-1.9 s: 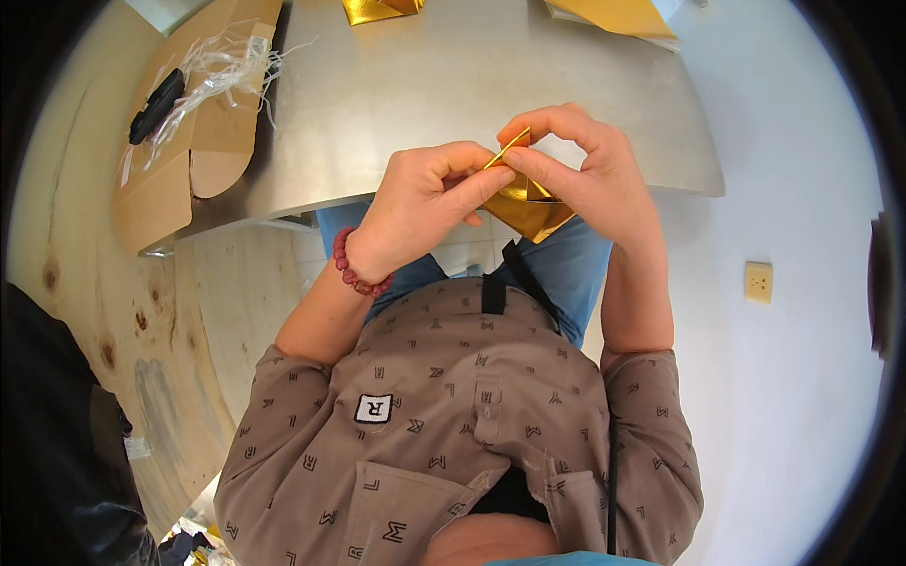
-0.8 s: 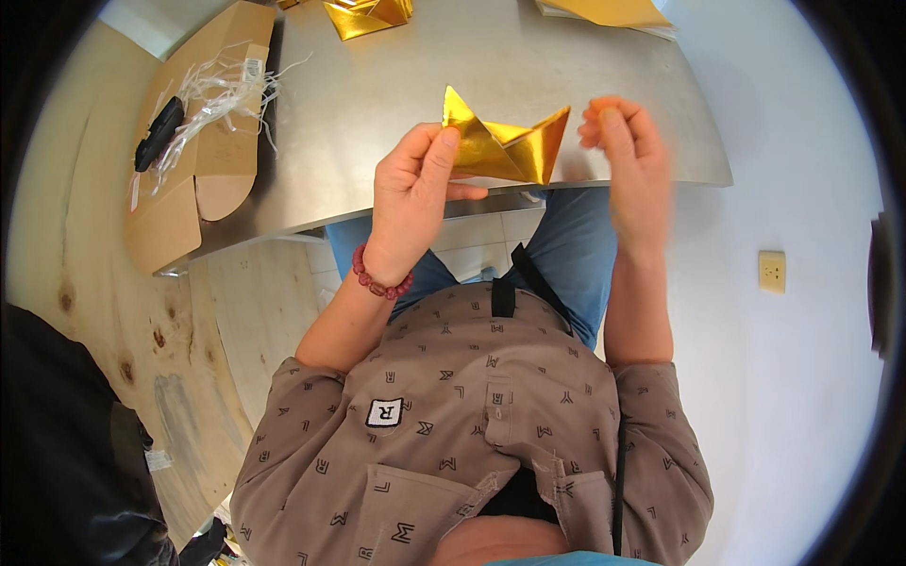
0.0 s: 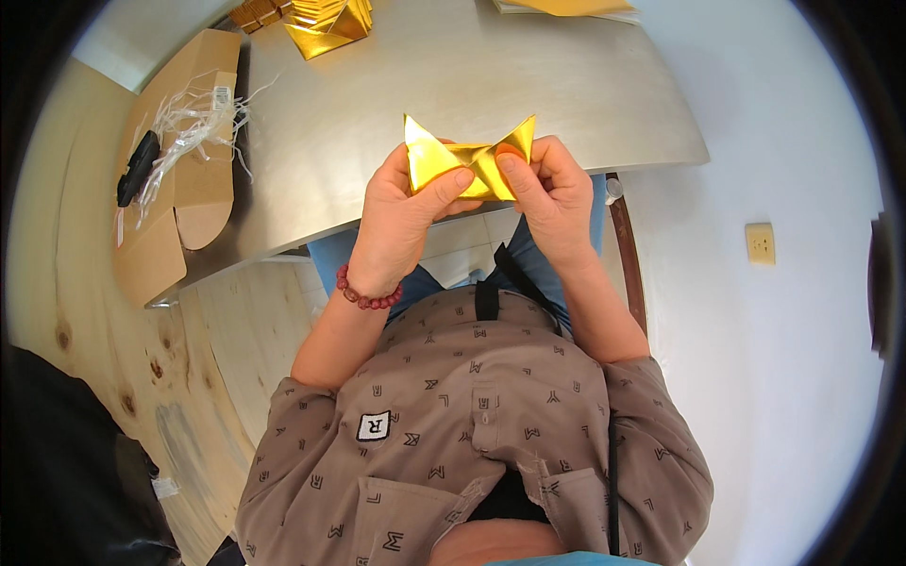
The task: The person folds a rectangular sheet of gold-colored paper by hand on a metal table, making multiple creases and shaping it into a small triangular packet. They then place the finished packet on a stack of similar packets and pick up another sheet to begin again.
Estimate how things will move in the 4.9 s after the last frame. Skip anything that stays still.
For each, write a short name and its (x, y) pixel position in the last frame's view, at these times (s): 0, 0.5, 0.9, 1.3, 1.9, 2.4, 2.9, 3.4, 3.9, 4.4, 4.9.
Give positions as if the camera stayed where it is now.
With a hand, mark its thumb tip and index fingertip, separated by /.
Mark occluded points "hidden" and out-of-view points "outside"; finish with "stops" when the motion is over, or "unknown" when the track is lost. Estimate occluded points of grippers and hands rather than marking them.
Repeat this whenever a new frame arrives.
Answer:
folded gold paper packet: (473, 167) (477, 159) (481, 165) (486, 173) (448, 187) (357, 177) (374, 39) (320, 30) stops
gold paper sheet with white back: (569, 6) (569, 6) (569, 6) (569, 6) (569, 6) (569, 6) (569, 6) (569, 6) (569, 6) outside outside
left hand: (462, 170)/(455, 142) (501, 195)/(508, 170) (504, 197)/(512, 182) (511, 208)/(518, 197) (499, 220)/(506, 220) (372, 170)/(409, 227) (457, 208)/(467, 216) (338, 67)/(326, 73) (335, 66)/(329, 72) (327, 66)/(323, 70) (333, 72)/(331, 75)
right hand: (500, 159)/(509, 171) (505, 160)/(518, 178) (514, 160)/(530, 182) (509, 159)/(535, 187) (633, 91)/(623, 128) (481, 138)/(466, 126) (445, 42)/(444, 44) (373, 29)/(377, 28) (388, 43)/(391, 33) (551, 28)/(545, 5) (565, 17)/(562, 14)

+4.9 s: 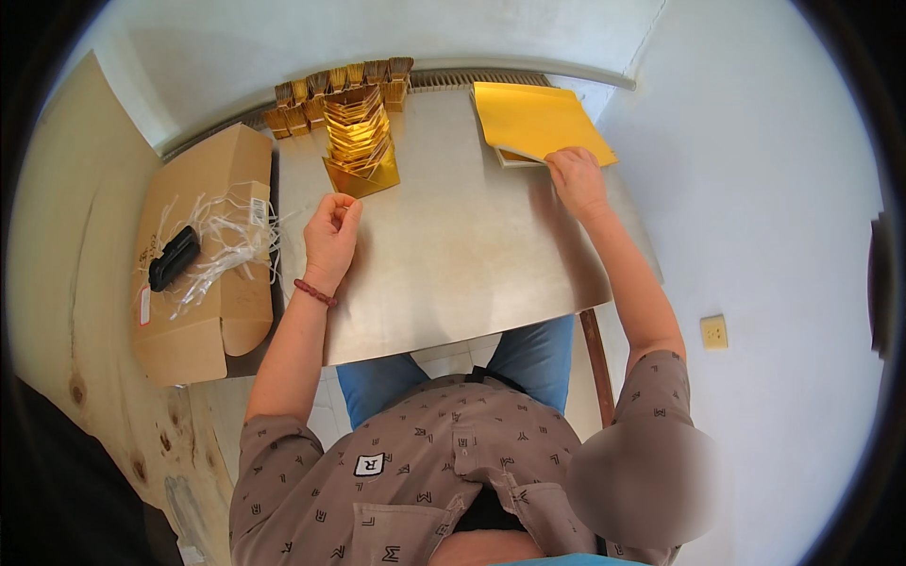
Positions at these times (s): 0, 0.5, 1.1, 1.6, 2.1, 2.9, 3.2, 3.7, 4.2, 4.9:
gold paper sheet with white back: (541, 122) (481, 176) (444, 247) (446, 280) (448, 283) (450, 283) (450, 279) (449, 288) (461, 292) (452, 308)
left hand: (356, 206)/(353, 207) (394, 215)/(376, 173) (370, 266)/(371, 275) (393, 280)/(388, 258) (452, 255)/(454, 220) (457, 247)/(451, 211) (458, 246)/(452, 213) (456, 250)/(450, 226) (460, 277)/(468, 254) (492, 257)/(484, 249)
right hand: (551, 163)/(549, 160) (546, 179)/(541, 173) (511, 259)/(504, 228) (500, 349)/(483, 307) (530, 335)/(494, 315) (543, 328)/(513, 308) (532, 299)/(528, 292) (522, 266)/(519, 260) (539, 243)/(538, 234) (536, 241)/(535, 232)

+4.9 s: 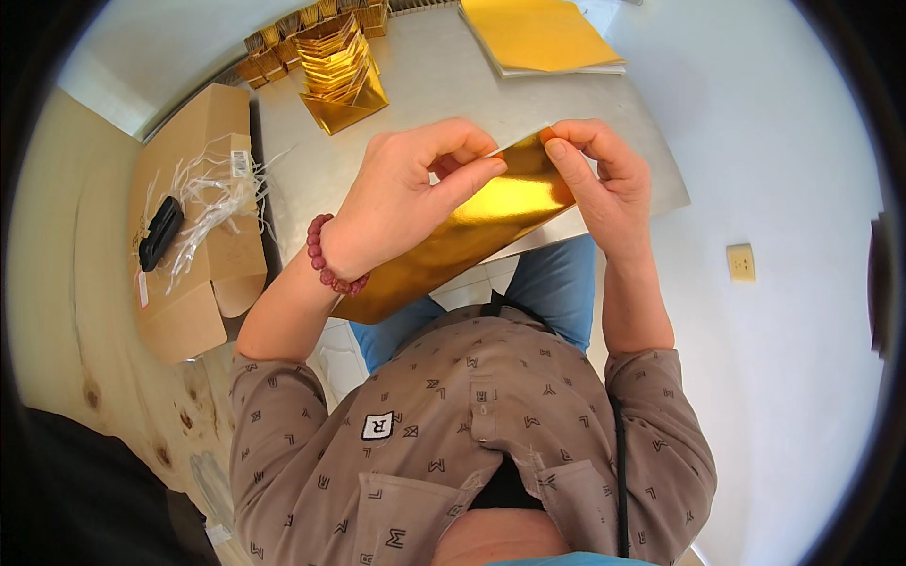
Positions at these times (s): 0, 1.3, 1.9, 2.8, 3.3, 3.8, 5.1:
gold paper sheet with white back: (460, 233) (468, 236) (468, 237) (476, 220) (508, 208) (506, 191) (484, 235)
left hand: (495, 168)/(486, 161) (501, 160)/(490, 153) (516, 152)/(508, 143) (465, 90)/(457, 94) (472, 102)/(464, 113) (470, 95)/(468, 106) (513, 140)/(497, 138)
right hand: (546, 148)/(543, 138) (537, 148)/(542, 144) (537, 148)/(540, 145) (563, 127)/(574, 131) (601, 107)/(591, 118) (605, 111)/(599, 114) (537, 126)/(533, 118)

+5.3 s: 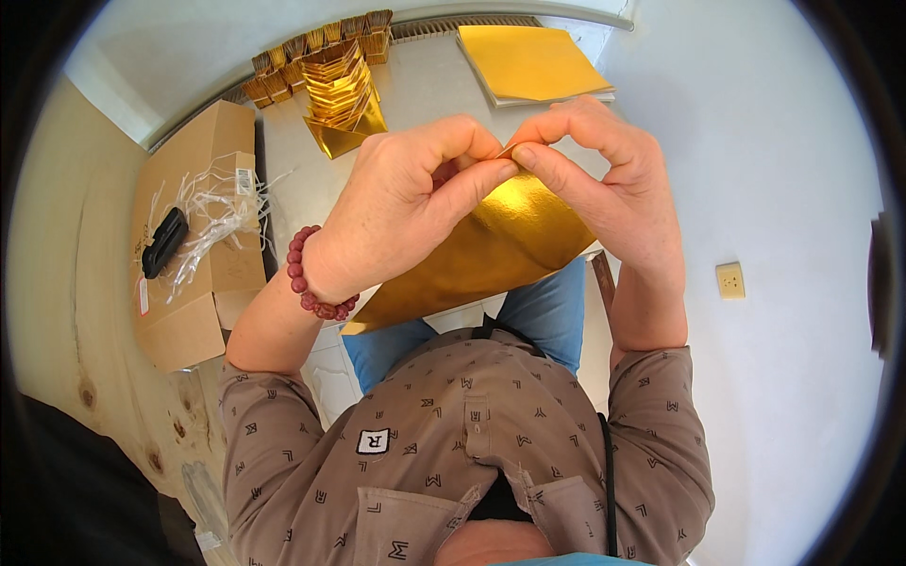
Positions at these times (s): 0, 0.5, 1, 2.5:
gold paper sheet with white back: (474, 255) (473, 253) (473, 255) (457, 233)
left hand: (502, 168)/(490, 168) (503, 170)/(490, 170) (504, 173)/(488, 174) (395, 207)/(388, 219)
right hand: (522, 156)/(519, 148) (520, 158)/(519, 150) (524, 155)/(521, 151) (555, 153)/(549, 159)

